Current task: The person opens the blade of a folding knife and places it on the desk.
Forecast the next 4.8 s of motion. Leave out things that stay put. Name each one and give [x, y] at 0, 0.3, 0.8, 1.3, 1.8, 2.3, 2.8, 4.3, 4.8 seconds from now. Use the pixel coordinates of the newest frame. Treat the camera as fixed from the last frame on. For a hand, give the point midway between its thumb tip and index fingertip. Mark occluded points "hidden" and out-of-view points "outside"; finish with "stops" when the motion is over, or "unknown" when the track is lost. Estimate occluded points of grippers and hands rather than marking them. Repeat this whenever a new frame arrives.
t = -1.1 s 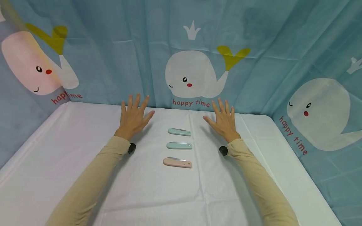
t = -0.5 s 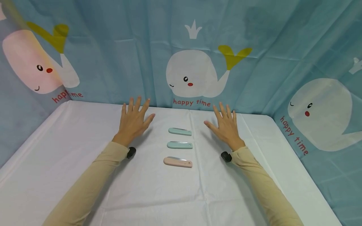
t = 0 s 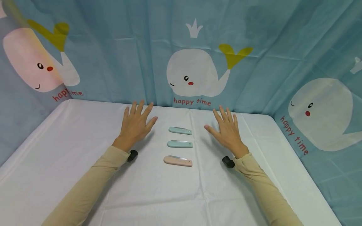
pink folding knife: [178, 161] [178, 161] [178, 161] [178, 161] [178, 161] [178, 161] [178, 160] [180, 155] [180, 150]
left hand: [150, 111] [152, 114] [153, 121] [157, 128] [162, 138] [162, 147] [163, 158] [167, 155] [171, 148]
right hand: [206, 118] [206, 121] [203, 127] [199, 132] [193, 139] [188, 149] [182, 159] [184, 160] [183, 157]

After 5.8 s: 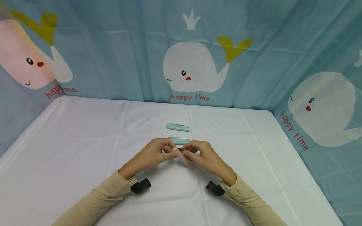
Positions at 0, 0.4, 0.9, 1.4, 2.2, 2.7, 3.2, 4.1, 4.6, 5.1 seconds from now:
pink folding knife: [183, 157] [183, 157] [182, 158] [183, 159] [184, 160] [181, 157] [176, 149] [173, 137] stops
left hand: [174, 155] [172, 157] [174, 157] [175, 159] [176, 160] [173, 155] [169, 148] [163, 134] [161, 130] [162, 134]
right hand: [178, 154] [181, 152] [181, 152] [178, 153] [179, 154] [186, 147] [193, 144] [199, 142] stops

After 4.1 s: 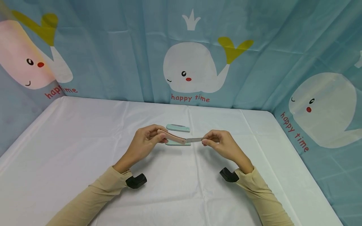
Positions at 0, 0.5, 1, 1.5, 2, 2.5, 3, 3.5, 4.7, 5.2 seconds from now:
pink folding knife: [173, 137] [173, 134] [173, 135] [173, 143] [173, 156] [171, 164] stops
left hand: [163, 134] [161, 131] [162, 134] [161, 144] [159, 158] [157, 165] [157, 167] [158, 164] [165, 140] [165, 143]
right hand: [199, 143] [197, 147] [198, 144] [198, 147] [199, 160] [200, 167] [200, 168] [199, 164] [185, 143] [183, 144]

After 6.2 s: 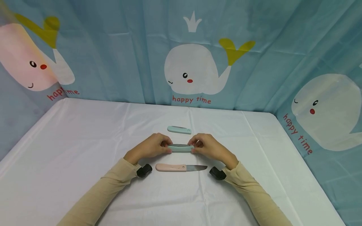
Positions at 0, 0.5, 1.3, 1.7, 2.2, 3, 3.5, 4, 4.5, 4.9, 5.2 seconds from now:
mint green folding knife: [180, 148] [182, 150] [182, 146] [184, 147] [185, 149] [187, 152] [186, 152] [186, 154] [185, 153] [185, 155] [186, 156]
left hand: [168, 151] [169, 152] [173, 147] [175, 149] [176, 151] [178, 154] [178, 153] [177, 154] [176, 153] [177, 155] [178, 155]

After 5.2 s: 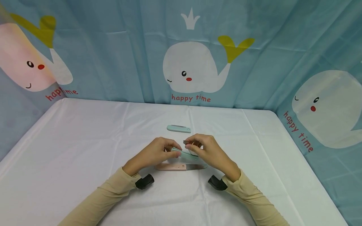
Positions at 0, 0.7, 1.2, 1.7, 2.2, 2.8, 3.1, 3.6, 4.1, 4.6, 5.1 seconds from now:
mint green folding knife: [185, 155] [182, 154] [177, 148] [175, 141] [175, 136] [176, 140] [175, 144] [173, 149] stops
left hand: [177, 155] [175, 155] [171, 149] [167, 142] [166, 134] [167, 139] [167, 144] [162, 148] [161, 148] [161, 147] [162, 140]
right hand: [181, 147] [185, 145] [193, 141] [198, 141] [200, 143] [201, 144] [200, 149] [198, 153] [198, 153] [198, 151] [196, 146]

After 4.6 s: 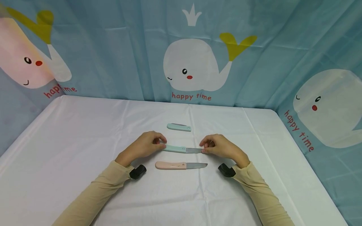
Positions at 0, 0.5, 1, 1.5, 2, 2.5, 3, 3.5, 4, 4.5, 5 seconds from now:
mint green folding knife: [179, 127] [179, 127] [179, 127] [179, 127] [179, 128] [179, 130] [181, 130] [185, 133] [185, 132] [186, 132] [190, 138]
left hand: [162, 146] [162, 139] [163, 127] [166, 125] [166, 129] [166, 130] [169, 130] [175, 133] [177, 134] [178, 134] [182, 139]
right hand: [198, 150] [197, 145] [192, 133] [186, 129] [184, 130] [184, 133] [187, 134] [190, 138] [191, 138] [190, 137] [186, 138]

